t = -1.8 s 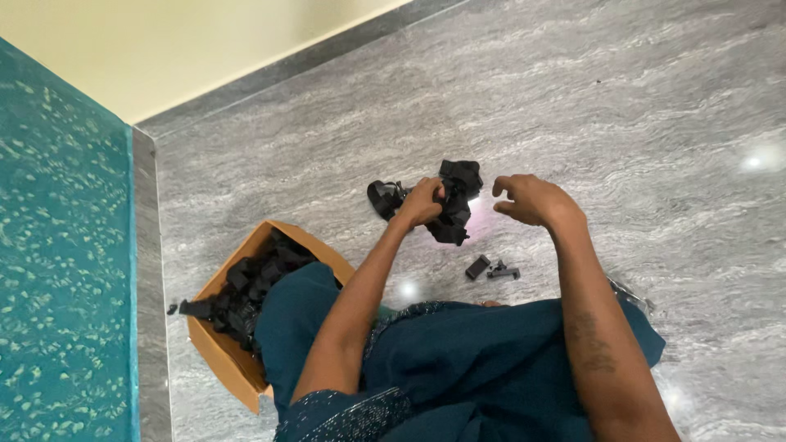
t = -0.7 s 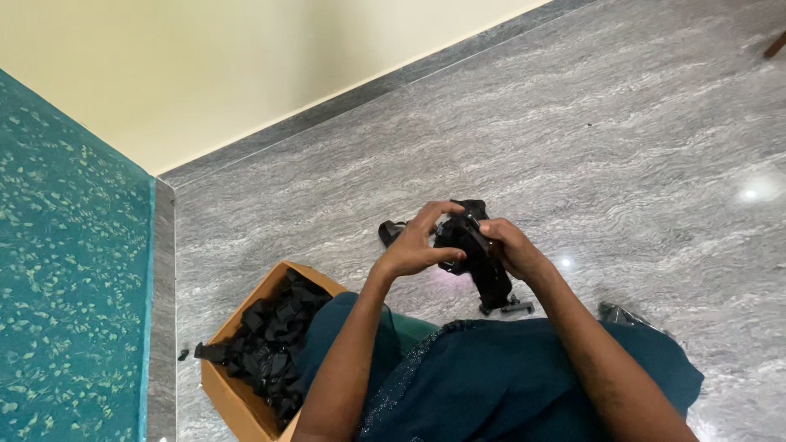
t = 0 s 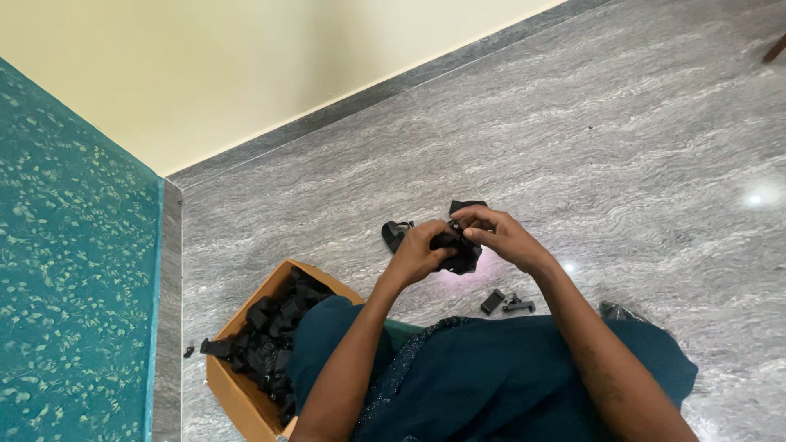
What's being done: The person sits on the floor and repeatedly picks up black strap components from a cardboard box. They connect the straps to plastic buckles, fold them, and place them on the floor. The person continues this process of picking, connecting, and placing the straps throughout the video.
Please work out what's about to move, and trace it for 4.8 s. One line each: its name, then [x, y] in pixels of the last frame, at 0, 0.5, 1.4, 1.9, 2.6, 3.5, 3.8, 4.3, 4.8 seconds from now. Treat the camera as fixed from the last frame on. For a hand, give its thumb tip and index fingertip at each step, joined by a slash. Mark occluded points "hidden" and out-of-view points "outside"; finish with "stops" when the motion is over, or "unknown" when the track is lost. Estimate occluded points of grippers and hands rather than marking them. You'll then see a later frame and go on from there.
black elastic head strap: [454, 249] [455, 258] [454, 247] [460, 233] [439, 228] [423, 223] [443, 239] [457, 237] [486, 247]
left hand: [454, 252]/[453, 237] [455, 249]/[451, 231] [427, 223]/[439, 221] [440, 221]/[442, 232] [426, 206]/[438, 217] [367, 184]/[391, 189] [397, 197]/[380, 190] [433, 214]/[443, 221] [469, 249]/[470, 239]
right hand: [464, 232]/[455, 219] [453, 224]/[450, 221] [466, 221]/[468, 231] [471, 215]/[474, 214] [463, 229]/[468, 220] [490, 248]/[453, 234] [477, 247]/[454, 215] [476, 233]/[461, 213] [487, 217]/[477, 216]

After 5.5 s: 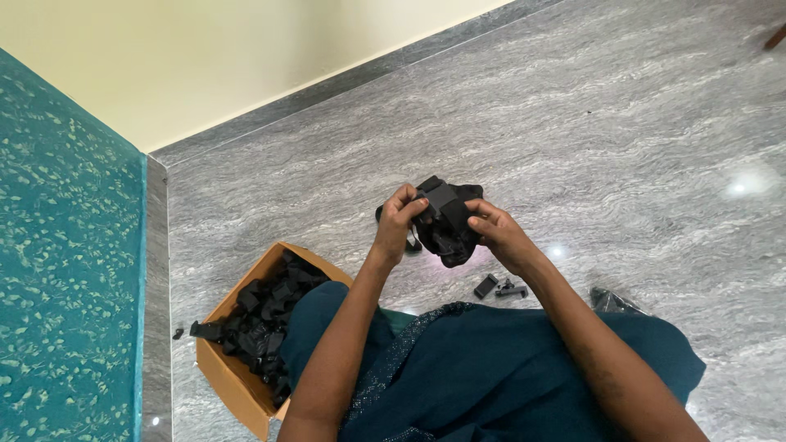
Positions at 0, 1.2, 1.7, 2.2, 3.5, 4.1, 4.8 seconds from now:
black elastic head strap: [445, 221] [458, 245] [466, 229] [441, 213] [450, 231] [398, 245] [413, 247]
left hand: [423, 200]/[415, 208] [452, 226]/[447, 216] [462, 244]/[458, 204] [404, 194]/[400, 182] [439, 229]/[443, 207] [398, 238]/[398, 210] [390, 226]/[394, 208]
right hand: [469, 220]/[457, 210] [462, 224]/[464, 223] [472, 218]/[469, 221] [478, 224]/[474, 226] [460, 230]/[461, 218] [452, 220]/[450, 205] [435, 249]/[440, 242]

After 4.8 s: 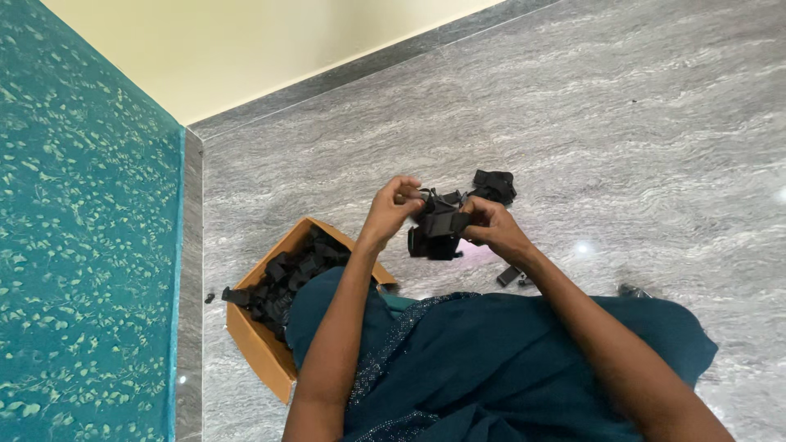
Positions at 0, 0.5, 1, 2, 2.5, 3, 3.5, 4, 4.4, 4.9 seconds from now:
black elastic head strap: [438, 228] [450, 223] [448, 217] [460, 219] [457, 223] [322, 241] hidden hidden hidden hidden
left hand: [417, 206]/[422, 189] [451, 220]/[444, 215] [447, 222]/[440, 202] [447, 261]/[451, 200] [442, 260]/[449, 200] [320, 255]/[324, 219] [297, 255]/[292, 240] [433, 228]/[442, 218] [436, 257]/[438, 247] [438, 215]/[444, 208]
right hand: [460, 231]/[466, 225] [473, 235]/[482, 224] [460, 227]/[476, 232] [477, 199]/[474, 191] [472, 217]/[466, 186] [486, 204]/[484, 199] [486, 210]/[485, 206] [491, 223]/[492, 213] [509, 234]/[512, 225] [503, 229]/[504, 216]

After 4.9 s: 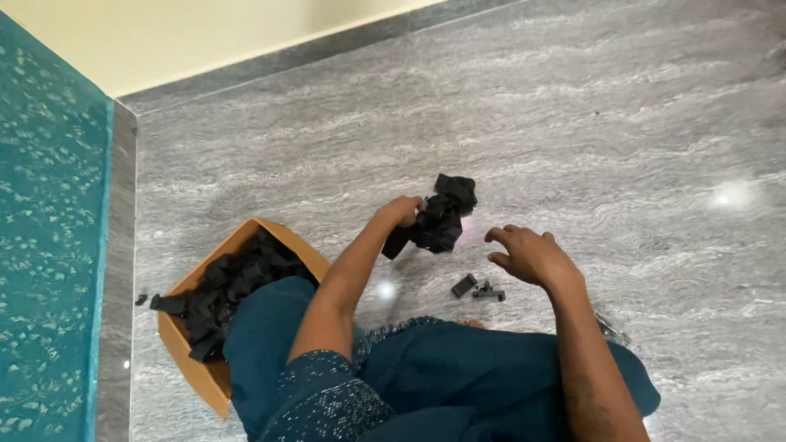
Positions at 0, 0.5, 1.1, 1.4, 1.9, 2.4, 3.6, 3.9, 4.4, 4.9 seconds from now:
black head strap with phone clamp: [411, 230] [447, 304] [447, 324] [412, 343] [398, 301] [470, 309] [409, 325] [406, 337] [404, 318] [400, 321]
left hand: [414, 217]/[421, 208] [449, 210]/[465, 200] [454, 251]/[448, 200] [470, 286]/[481, 219] [463, 243]/[478, 221] [444, 229]/[425, 204] [428, 213]/[453, 219] [426, 212]/[454, 219] [437, 207]/[420, 185] [430, 209]/[432, 180]
right hand: [492, 256]/[493, 239] [456, 275]/[463, 222] [489, 239]/[484, 232] [488, 228]/[484, 223] [481, 238]/[475, 212] [523, 210]/[506, 206] [453, 247]/[465, 243] [457, 246]/[458, 224] [443, 255]/[455, 245] [451, 250]/[450, 234]

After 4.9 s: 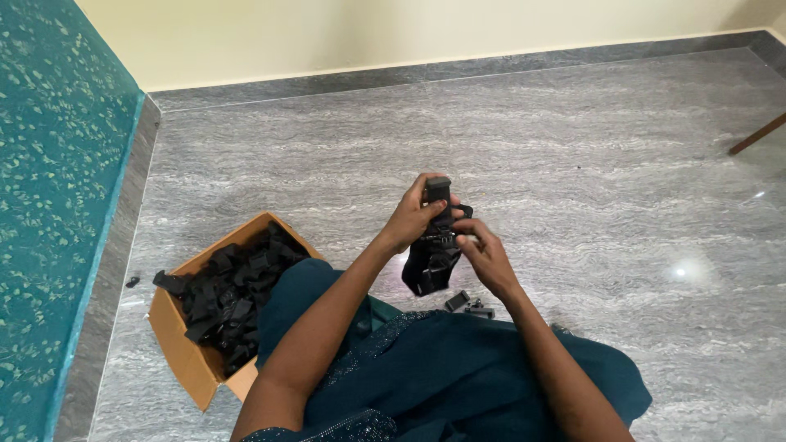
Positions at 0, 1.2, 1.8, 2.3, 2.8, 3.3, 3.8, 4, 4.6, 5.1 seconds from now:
black head strap with phone clamp: [434, 242] [469, 236] [469, 231] [452, 225] [449, 225] [446, 230] [444, 241] [444, 244] [453, 249] [449, 234]
left hand: [443, 201]/[447, 179] [465, 225]/[463, 216] [476, 230]/[457, 203] [464, 239]/[450, 198] [451, 226]/[452, 199] [437, 223]/[449, 189] [441, 236]/[465, 209] [439, 239]/[462, 216] [454, 213]/[449, 236] [450, 209]/[443, 205]
right hand: [456, 237]/[455, 227] [485, 223]/[486, 225] [496, 221]/[492, 223] [468, 238]/[463, 221] [452, 252]/[448, 227] [474, 250]/[465, 248] [457, 246]/[465, 227] [456, 247]/[466, 232] [464, 242]/[475, 234] [463, 239]/[477, 231]

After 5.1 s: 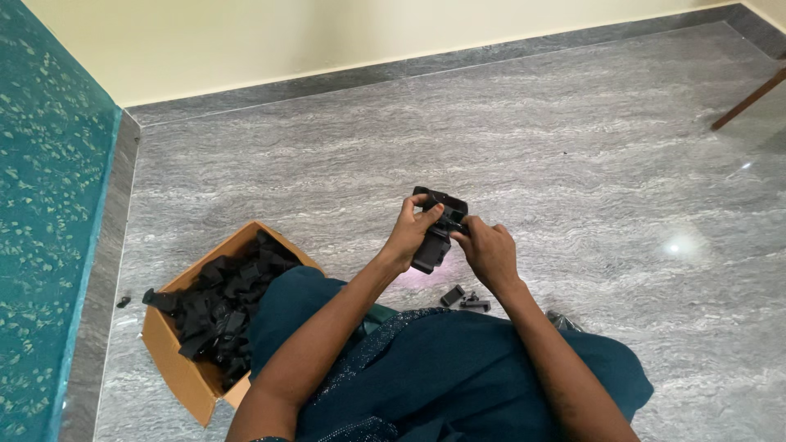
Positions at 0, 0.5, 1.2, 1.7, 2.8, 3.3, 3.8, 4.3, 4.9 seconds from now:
black head strap with phone clamp: [437, 230] [437, 230] [443, 226] [450, 233] [445, 230] [448, 231] [443, 223] [449, 230] [447, 254]
left hand: [436, 205]/[430, 202] [437, 207]/[431, 203] [454, 220]/[436, 194] [460, 226]/[444, 196] [449, 220]/[441, 192] [456, 225]/[446, 193] [435, 217]/[433, 181] [447, 221]/[445, 198] [464, 265]/[468, 220]
right hand: [452, 234]/[465, 225] [455, 231]/[465, 224] [472, 220]/[463, 231] [489, 213]/[469, 241] [463, 224]/[461, 235] [473, 219]/[464, 236] [465, 230]/[458, 218] [482, 234]/[467, 220] [494, 227]/[472, 233]

